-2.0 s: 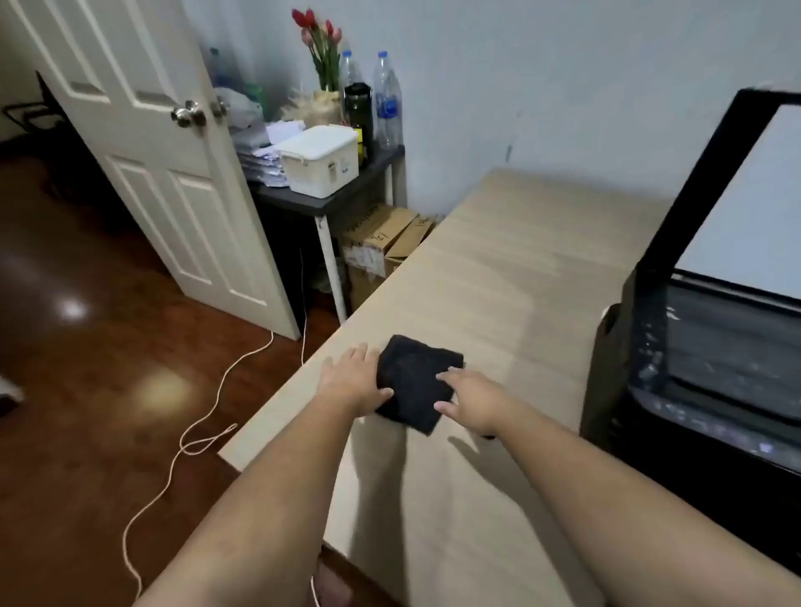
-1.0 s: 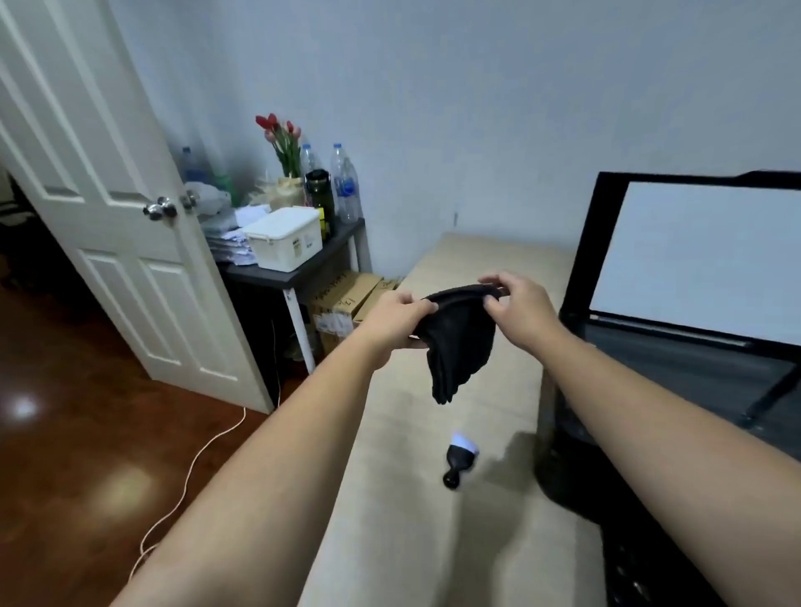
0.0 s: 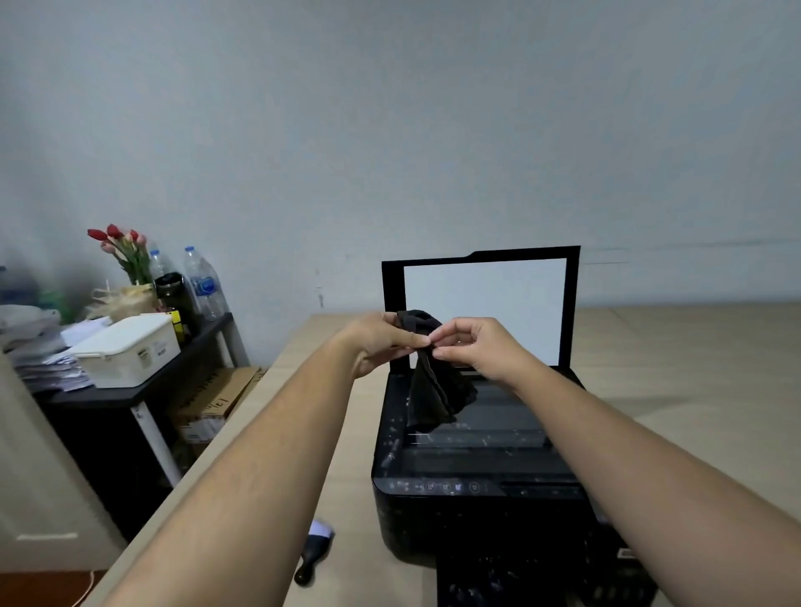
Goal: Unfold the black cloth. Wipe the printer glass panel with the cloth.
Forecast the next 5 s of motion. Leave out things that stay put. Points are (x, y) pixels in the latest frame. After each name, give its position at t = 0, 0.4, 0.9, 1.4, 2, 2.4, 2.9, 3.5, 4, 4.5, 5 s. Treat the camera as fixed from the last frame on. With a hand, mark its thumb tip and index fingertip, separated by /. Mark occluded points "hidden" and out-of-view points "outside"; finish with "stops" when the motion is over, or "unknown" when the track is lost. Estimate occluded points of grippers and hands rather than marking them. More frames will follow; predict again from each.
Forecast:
black cloth: (434, 379) (456, 380) (455, 347) (474, 328) (495, 310) (480, 340) (479, 409) (482, 423) (478, 422) (491, 422) (472, 420)
left hand: (427, 346)/(431, 329) (431, 353)/(446, 326) (410, 319)/(419, 330) (464, 222)/(471, 231) (406, 309)/(410, 313) (473, 344)/(483, 325) (391, 409)/(388, 405) (389, 412)/(386, 402) (386, 403)/(389, 404) (380, 400)/(400, 400) (366, 403)/(385, 409)
right hand: (432, 356)/(429, 342) (447, 348)/(441, 343) (462, 266)/(463, 283) (514, 254)/(513, 253) (512, 301)/(501, 294) (469, 320)/(472, 299) (470, 405)/(466, 378) (486, 424)/(471, 395) (481, 429)/(470, 404) (503, 425)/(483, 403) (480, 427)/(459, 405)

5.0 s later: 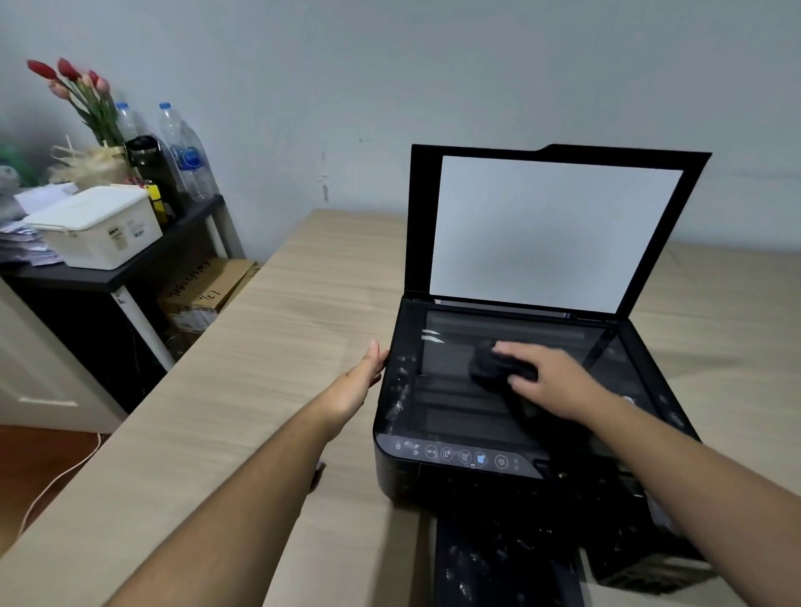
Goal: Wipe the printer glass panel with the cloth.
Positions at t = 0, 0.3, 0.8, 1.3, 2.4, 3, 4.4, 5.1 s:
black cloth: (503, 373) (436, 398) (417, 366) (404, 384) (427, 386) (407, 426) (403, 444) (471, 448)
left hand: (374, 340)/(395, 345) (372, 340)/(395, 346) (367, 344)/(384, 348) (358, 337)/(382, 348) (348, 334)/(383, 353) (350, 337)/(389, 356) stops
right hand: (512, 383)/(490, 353) (448, 410)/(420, 381) (418, 370)/(400, 343) (408, 392)/(390, 369) (436, 387)/(415, 366) (412, 433)/(390, 410) (404, 423)/(380, 421) (468, 437)/(446, 433)

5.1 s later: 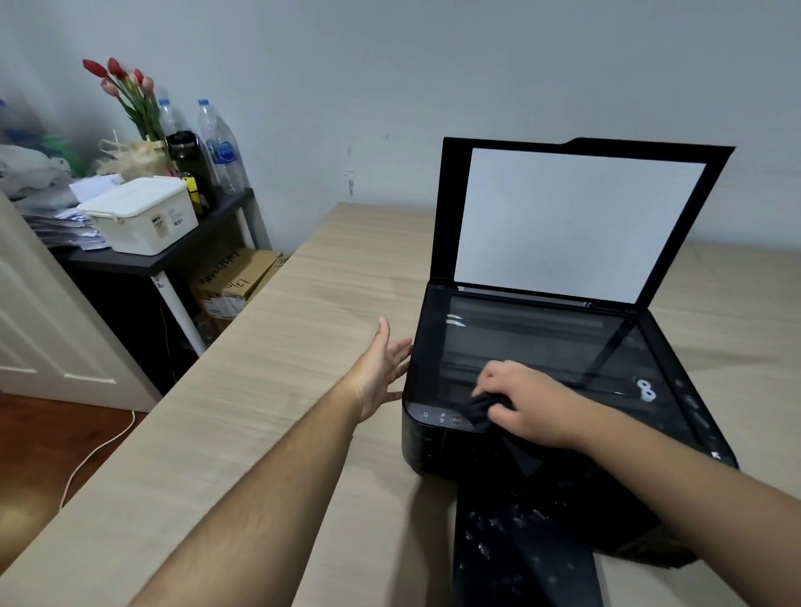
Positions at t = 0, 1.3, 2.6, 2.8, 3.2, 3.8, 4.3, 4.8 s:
black cloth: (493, 415) (543, 444) (449, 337) (440, 361) (465, 312) (495, 378) (461, 410) (448, 408)
left hand: (384, 316)/(413, 339) (374, 329)/(416, 349) (369, 327)/(413, 349) (368, 324)/(413, 346) (369, 324)/(412, 346) (373, 324)/(413, 344) (383, 320)/(426, 341) (390, 320)/(437, 340)
right hand: (490, 405)/(469, 403) (553, 452)/(504, 432) (441, 330)/(431, 307) (437, 372)/(410, 349) (460, 312)/(448, 286) (504, 372)/(472, 361) (469, 422)/(432, 411) (447, 422)/(419, 393)

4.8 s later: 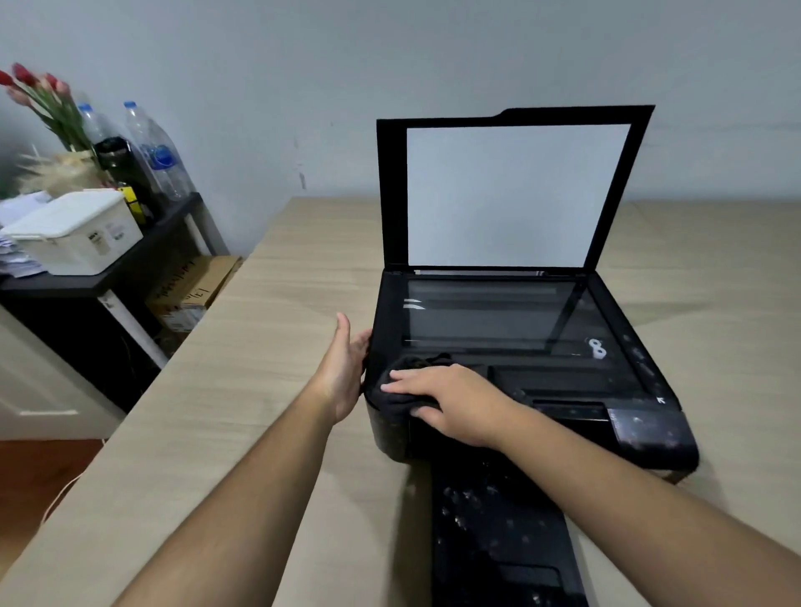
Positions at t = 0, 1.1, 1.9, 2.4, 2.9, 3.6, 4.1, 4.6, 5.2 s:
black cloth: (408, 392) (619, 344) (570, 418) (656, 411) (617, 361) (623, 356) (656, 416) (643, 382) (633, 412)
left hand: (342, 312)/(394, 326) (469, 329)/(467, 334) (484, 343)/(475, 337) (543, 335)/(528, 314) (535, 327)/(532, 313) (515, 318)/(502, 300) stops
right hand: (409, 406)/(378, 381) (615, 347)/(605, 305) (575, 414)/(547, 377) (650, 400)/(641, 363) (616, 360)/(605, 321) (624, 348)/(616, 315) (659, 390)/(645, 354) (647, 371)/(638, 337) (633, 443)/(597, 399)

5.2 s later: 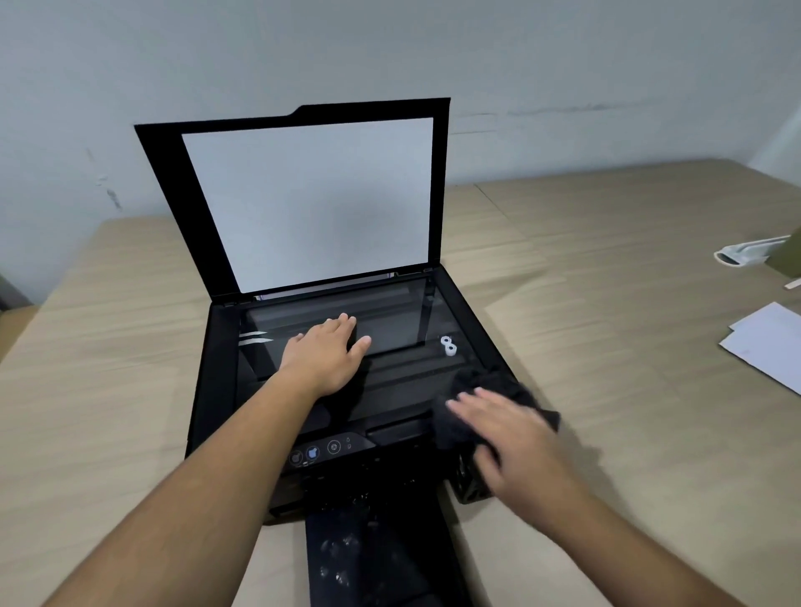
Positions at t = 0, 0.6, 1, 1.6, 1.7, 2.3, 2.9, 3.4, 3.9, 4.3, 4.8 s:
black cloth: (479, 411) (448, 423) (395, 445) (372, 465) (377, 469) (390, 467) (425, 407) (378, 400) (294, 466) (264, 476) (319, 460)
left hand: (365, 335)/(352, 313) (367, 336)/(351, 313) (340, 338)/(337, 325) (303, 356)/(293, 338) (305, 355)/(293, 337) (306, 356)/(292, 336) (274, 350)/(278, 334) (248, 359)/(245, 340) (231, 371)/(226, 348) (195, 405)/(205, 379) (188, 411)/(206, 384)
right hand: (483, 444)/(449, 404) (437, 461)/(414, 424) (379, 475)/(372, 439) (370, 462)/(371, 437) (378, 463)/(375, 432) (391, 457)/(384, 427) (409, 389)/(396, 348) (386, 397)/(347, 364) (331, 456)/(273, 462) (287, 484)/(236, 462) (348, 473)/(291, 451)

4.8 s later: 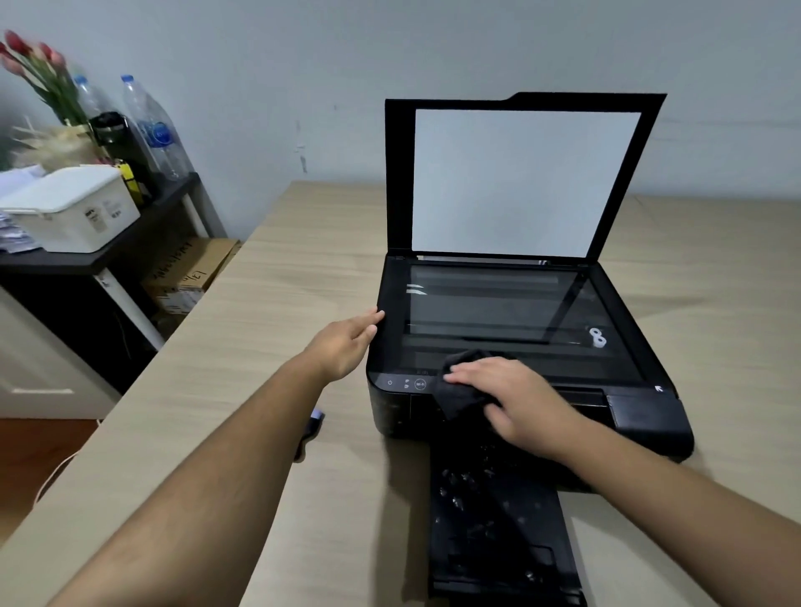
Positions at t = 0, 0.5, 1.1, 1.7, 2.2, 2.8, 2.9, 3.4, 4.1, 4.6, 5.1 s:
black cloth: (471, 393) (490, 403) (664, 408) (627, 425) (638, 436) (575, 428) (587, 431) (631, 435) (653, 437) (619, 485) (671, 434)
left hand: (371, 327)/(382, 312) (373, 327)/(381, 311) (494, 361)/(498, 328) (510, 367)/(530, 356) (493, 378)/(498, 341) (491, 401)/(489, 353) (495, 401)/(493, 351) (549, 422)/(554, 366) (513, 402)/(538, 360) (509, 405)/(534, 372) (513, 406)/(536, 371)
right hand: (495, 411)/(448, 379) (511, 427)/(460, 403) (664, 410)/(660, 373) (638, 409)/(643, 387) (652, 430)/(650, 401) (577, 413)/(576, 395) (605, 436)/(599, 410) (622, 444)/(616, 401) (663, 444)/(679, 411) (614, 495)/(635, 463) (678, 420)/(691, 394)

